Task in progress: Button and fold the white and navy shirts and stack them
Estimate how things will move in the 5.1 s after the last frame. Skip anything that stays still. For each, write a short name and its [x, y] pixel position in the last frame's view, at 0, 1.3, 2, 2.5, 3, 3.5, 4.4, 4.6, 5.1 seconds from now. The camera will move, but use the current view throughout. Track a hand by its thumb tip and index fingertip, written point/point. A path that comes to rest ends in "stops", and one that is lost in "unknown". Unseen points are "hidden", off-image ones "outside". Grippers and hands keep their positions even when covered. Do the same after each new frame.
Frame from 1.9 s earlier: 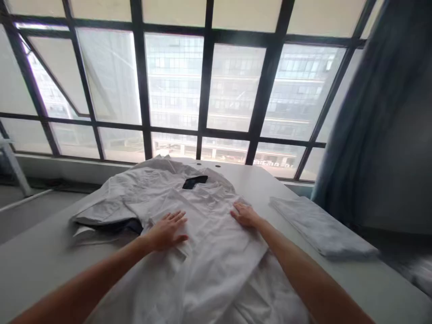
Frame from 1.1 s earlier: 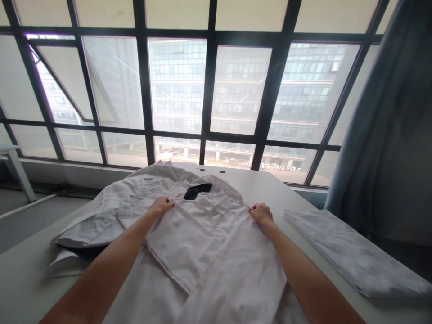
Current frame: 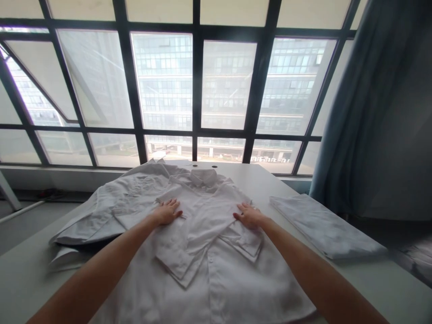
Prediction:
white button-up shirt: [208, 241] [212, 257] [220, 258] [209, 256] [210, 259] [214, 274] [217, 275] [216, 279] [218, 289]
right hand: [234, 214]/[237, 205] [279, 255]/[283, 258] [277, 256]/[265, 246] [225, 290]/[219, 257] [221, 308]/[217, 262] [238, 315]/[219, 308] [234, 318]/[227, 319] outside/[220, 277] outside/[219, 306]

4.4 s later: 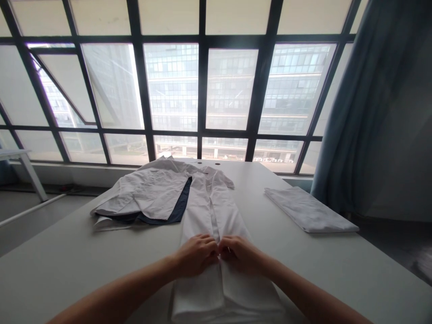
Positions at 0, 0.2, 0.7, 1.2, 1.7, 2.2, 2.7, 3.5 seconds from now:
white button-up shirt: [215, 230] [214, 234] [215, 238] [215, 239] [213, 231] [214, 225] [220, 230] [220, 231]
left hand: [219, 254]/[217, 255] [211, 247]/[214, 233] [208, 270]/[218, 247] [206, 240]/[213, 232] [211, 216]/[209, 212] [207, 196]/[205, 190] [236, 203]/[233, 195] [236, 208]/[237, 200]
right hand: [225, 254]/[220, 256] [220, 259]/[217, 234] [220, 282]/[216, 250] [219, 265]/[217, 248] [216, 261]/[208, 242] [215, 281]/[202, 251] [214, 281]/[203, 248] [215, 281]/[203, 247]

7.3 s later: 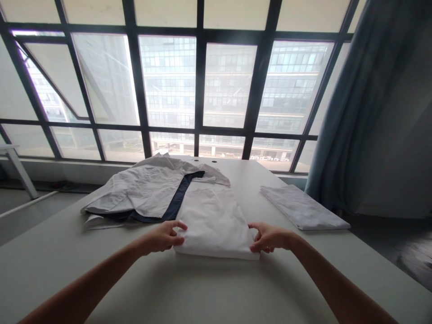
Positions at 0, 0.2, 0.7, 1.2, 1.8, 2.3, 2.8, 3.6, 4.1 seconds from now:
white button-up shirt: [215, 223] [212, 221] [213, 220] [214, 221] [211, 220] [213, 225] [213, 235] [215, 220] [214, 220]
left hand: [188, 241]/[186, 232] [186, 248]/[187, 234] [191, 248]/[186, 242] [192, 247]/[188, 239] [212, 257]/[216, 231] [202, 258]/[210, 243] [175, 234]/[185, 219] [186, 217]/[196, 219] [192, 226]/[199, 228]
right hand: [250, 253]/[244, 231] [250, 246]/[246, 222] [249, 237]/[250, 223] [249, 240]/[249, 225] [219, 228]/[217, 213] [237, 221]/[239, 210] [222, 238]/[229, 220] [235, 242]/[235, 217] [234, 239]/[235, 216]

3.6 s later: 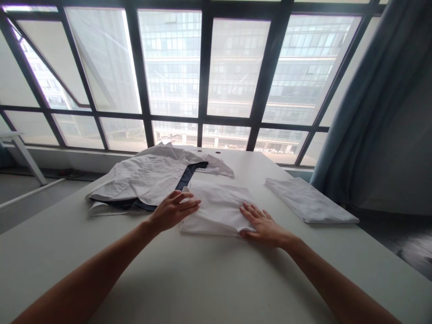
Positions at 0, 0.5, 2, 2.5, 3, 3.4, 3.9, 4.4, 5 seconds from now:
white button-up shirt: [219, 211] [221, 210] [223, 211] [218, 210] [219, 208] [220, 210] [223, 211] [232, 223] [226, 225]
left hand: [190, 207]/[200, 209] [196, 215]/[203, 217] [208, 217]/[208, 203] [195, 189]/[193, 190] [200, 180]/[194, 183] [209, 188]/[208, 185] [213, 194]/[209, 186] [220, 240]/[220, 219] [194, 198]/[195, 190]
right hand: [239, 232]/[239, 208] [239, 229]/[239, 207] [233, 220]/[234, 204] [233, 221]/[235, 204] [234, 220]/[235, 203] [234, 221]/[235, 204] [232, 223]/[234, 206] [243, 209]/[244, 200] [255, 212]/[264, 215]

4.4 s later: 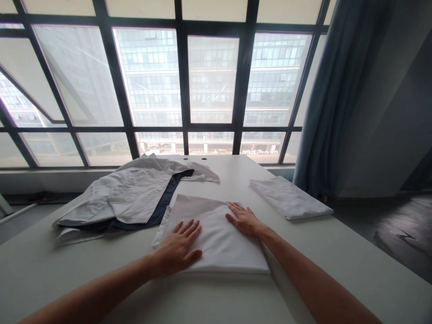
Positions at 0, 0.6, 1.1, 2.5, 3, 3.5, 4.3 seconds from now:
white button-up shirt: [209, 233] [206, 236] [209, 258] hidden [273, 185] [275, 189] [280, 197]
left hand: [203, 252]/[204, 228] [177, 210]/[178, 201] [201, 259]/[208, 231] [178, 221]/[179, 210] [180, 223]/[180, 214] [179, 223]/[180, 214] [153, 205]/[148, 208]
right hand: [226, 215]/[228, 205] [238, 216]/[247, 218] [214, 228]/[216, 216] unknown

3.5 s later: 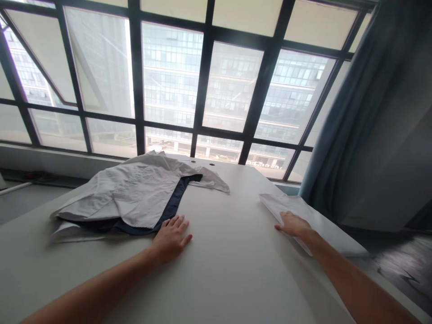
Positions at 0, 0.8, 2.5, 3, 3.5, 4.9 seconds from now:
white button-up shirt: [303, 215] [326, 234] stops
white button-up shirt: [130, 192] [132, 189] [180, 247] [190, 242] [201, 247] [211, 238]
left hand: [190, 235]/[190, 223] [163, 209]/[156, 211] [142, 220]/[143, 210] [157, 208]/[158, 204] [174, 220]/[176, 204] [185, 202]/[178, 192]

